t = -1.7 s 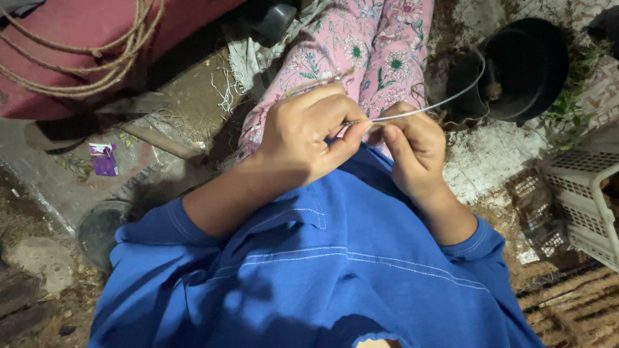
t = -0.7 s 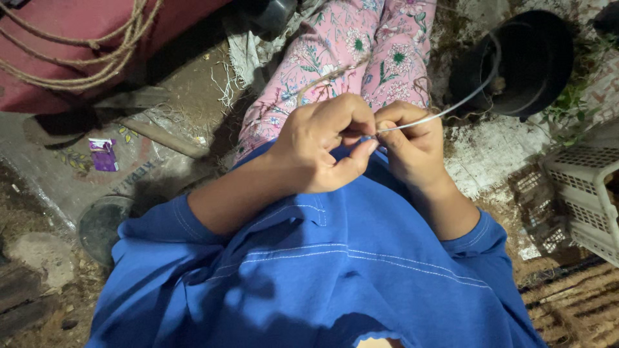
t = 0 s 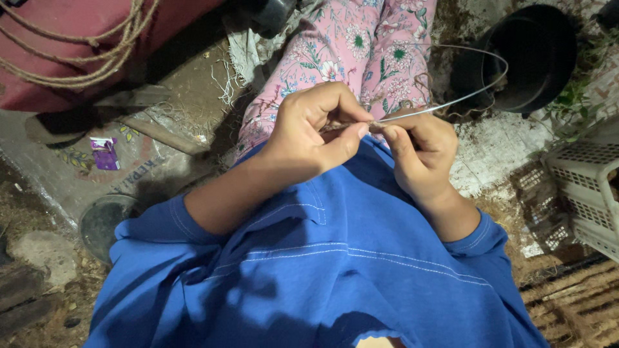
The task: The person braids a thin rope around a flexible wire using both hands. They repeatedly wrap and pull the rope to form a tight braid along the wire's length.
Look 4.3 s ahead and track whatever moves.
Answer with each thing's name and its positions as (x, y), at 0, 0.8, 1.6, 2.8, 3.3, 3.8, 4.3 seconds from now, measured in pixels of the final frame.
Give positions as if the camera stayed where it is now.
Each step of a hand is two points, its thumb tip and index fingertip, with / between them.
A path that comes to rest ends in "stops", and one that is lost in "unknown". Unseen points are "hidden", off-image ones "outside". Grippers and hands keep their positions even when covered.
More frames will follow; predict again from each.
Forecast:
thin silver flexible wire: (397, 118) (382, 138) (366, 185) (373, 232) (376, 242) (352, 193) (350, 150)
thin brown fiber rope: (375, 127) (360, 132) (355, 162) (365, 181) (378, 176) (380, 151) (350, 131)
left hand: (367, 132)/(366, 125) (359, 134)/(336, 136) (342, 173)/(317, 179) (340, 230)/(326, 223) (340, 239)/(324, 232) (326, 181)/(304, 187) (331, 135)/(298, 150)
right hand: (387, 127)/(382, 128) (378, 134)/(392, 80) (407, 99)/(384, 76) (348, 63)/(344, 40) unknown

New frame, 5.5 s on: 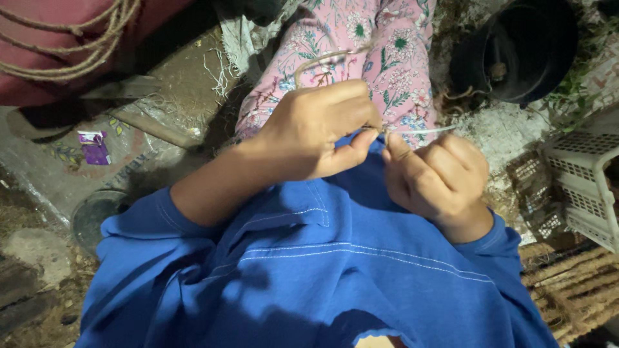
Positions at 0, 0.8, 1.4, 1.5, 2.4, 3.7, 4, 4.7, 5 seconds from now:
thin silver flexible wire: (401, 132) (407, 147) (406, 142) (405, 140) (335, 85) (352, 131) (368, 137) (385, 100) (390, 98)
thin brown fiber rope: (387, 140) (393, 142) (392, 137) (390, 135) (321, 89) (354, 123) (365, 137) (371, 107) (375, 104)
left hand: (372, 136)/(368, 129) (381, 159)/(378, 149) (388, 147)/(376, 139) (382, 146)/(375, 138) (243, 89)/(233, 82) (335, 126)/(325, 130) (346, 146)/(344, 147) (364, 111)/(361, 104) (363, 108)/(363, 103)
right hand: (389, 143)/(395, 142) (396, 139)/(396, 134) (389, 141)/(394, 142) (388, 141)/(389, 137) (418, 72)/(415, 67) (544, 180)/(517, 148) (372, 143)/(369, 123) (377, 110)/(379, 113) (379, 110)/(380, 112)

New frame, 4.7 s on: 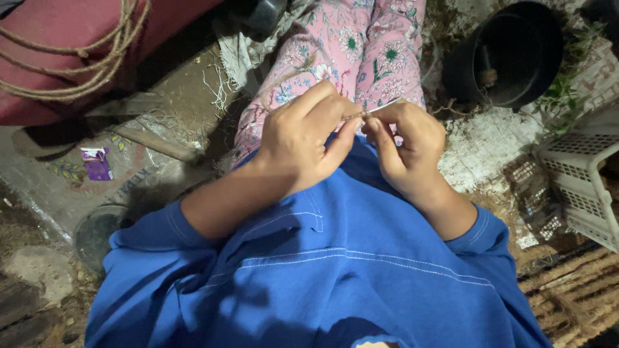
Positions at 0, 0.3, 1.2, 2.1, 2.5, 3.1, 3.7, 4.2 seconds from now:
thin silver flexible wire: (379, 108) (383, 106) (384, 129) (344, 101) (296, 164) (293, 144) (282, 102) (370, 145)
thin brown fiber rope: (366, 116) (369, 113) (364, 129) (324, 102) (267, 116) (258, 97) (302, 97) (370, 136)
left hand: (358, 119)/(355, 113) (357, 117)/(357, 112) (362, 134)/(358, 129) (306, 108)/(291, 104) (219, 135)/(207, 120) (189, 123)/(188, 108) (263, 110)/(248, 104) (351, 147)/(346, 141)
right hand: (372, 118)/(373, 122) (374, 118)/(375, 120) (353, 136)/(363, 135) (340, 99)/(336, 100) (371, 81)/(367, 78) (386, 27)/(381, 7) outside/(609, 124) (415, 146)/(419, 120)

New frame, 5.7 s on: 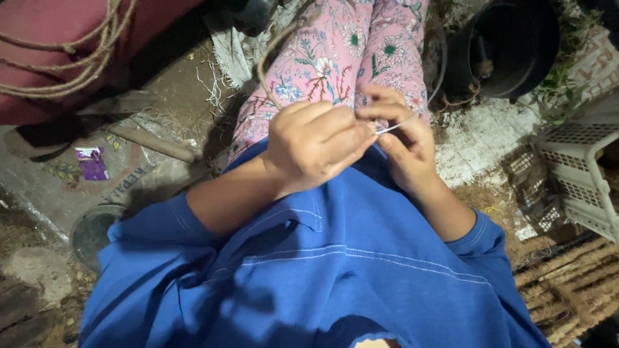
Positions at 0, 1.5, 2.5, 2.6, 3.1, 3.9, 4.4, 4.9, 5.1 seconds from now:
thin silver flexible wire: (385, 130) (398, 111) (414, 119) (412, 121) (400, 132) (395, 140) (382, 144) (374, 142) (363, 136)
thin brown fiber rope: (372, 126) (350, 111) (383, 121) (383, 124) (380, 134) (372, 136) (361, 133) (355, 123) (346, 136)
left hand: (370, 136)/(363, 133) (277, 29)/outside (376, 142)/(377, 113) (378, 141)/(373, 121) (375, 137)/(370, 131) (371, 140)/(359, 136) (358, 145)/(345, 139) (351, 148)/(343, 137) (343, 144)/(336, 133)
right hand: (377, 138)/(368, 120) (381, 111)/(372, 111) (393, 127)/(384, 128) (392, 129)/(384, 128) (381, 144)/(382, 146) (372, 138)/(373, 136) (364, 123)/(367, 116) (359, 156)/(378, 85) (380, 185)/(364, 146)

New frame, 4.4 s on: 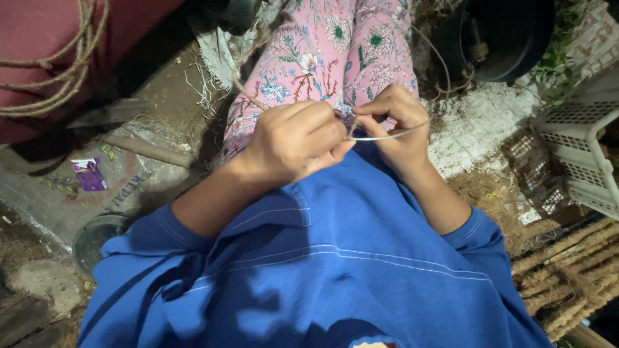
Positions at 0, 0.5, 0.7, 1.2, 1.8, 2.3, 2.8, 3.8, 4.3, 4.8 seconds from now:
thin silver flexible wire: (372, 139) (364, 138) (353, 132) (359, 159) (352, 154) (363, 142) (370, 137) (354, 127) (360, 161) (351, 148)
thin brown fiber rope: (352, 129) (344, 119) (335, 134) (349, 149) (344, 149) (351, 144) (350, 137) (338, 123) (354, 156) (353, 148)
left hand: (349, 142)/(334, 137) (342, 145)/(332, 135) (333, 142)/(325, 131) (336, 156)/(334, 154) (335, 156)/(325, 151) (347, 149)/(330, 145) (358, 145)/(337, 141) (333, 131)/(313, 127) (346, 162)/(328, 154) (341, 156)/(327, 146)
right hand: (356, 118)/(358, 111) (351, 152)/(365, 79) (375, 180)/(356, 141) (348, 153)/(346, 148) (355, 143)/(357, 138) (359, 150)/(362, 152) (360, 145)/(357, 142) (399, 127)/(402, 91) (357, 156)/(351, 158) (361, 150)/(364, 146)

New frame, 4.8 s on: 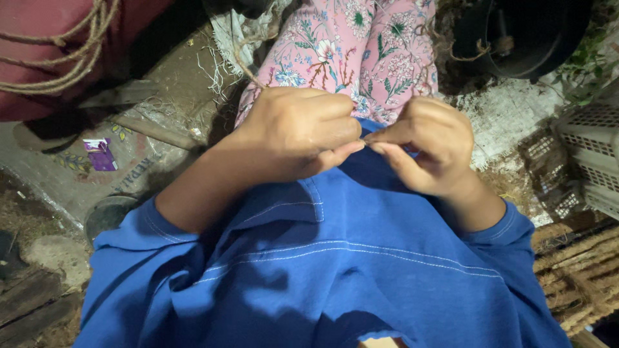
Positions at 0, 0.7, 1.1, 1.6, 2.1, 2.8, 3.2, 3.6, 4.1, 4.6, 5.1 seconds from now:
thin silver flexible wire: (366, 141) (377, 131) (374, 119) (339, 100) (372, 156) (365, 138) (375, 133) (369, 122) (366, 130) (366, 135) (361, 127)
thin brown fiber rope: (367, 142) (362, 129) (355, 118) (334, 95) (365, 143) (366, 140) (365, 132) (352, 120) (362, 129) (366, 135) (357, 126)
left hand: (354, 150)/(340, 139) (359, 135)/(351, 125) (355, 121)/(335, 116) (317, 103)/(289, 97) (356, 151)/(329, 142) (355, 143)/(339, 131) (356, 132)/(346, 124) (359, 126)/(333, 117) (359, 135)/(334, 129) (343, 137)/(336, 131) (336, 143)/(345, 92)
right hand: (375, 144)/(379, 140) (372, 134)/(374, 140) (374, 133)/(373, 126) (417, 91)/(409, 78) (416, 131)/(397, 114) (369, 141)/(379, 137) (370, 132)/(375, 138) (368, 128)/(364, 129) (367, 134)/(369, 126) (372, 137)/(376, 137) (375, 133)/(383, 131)

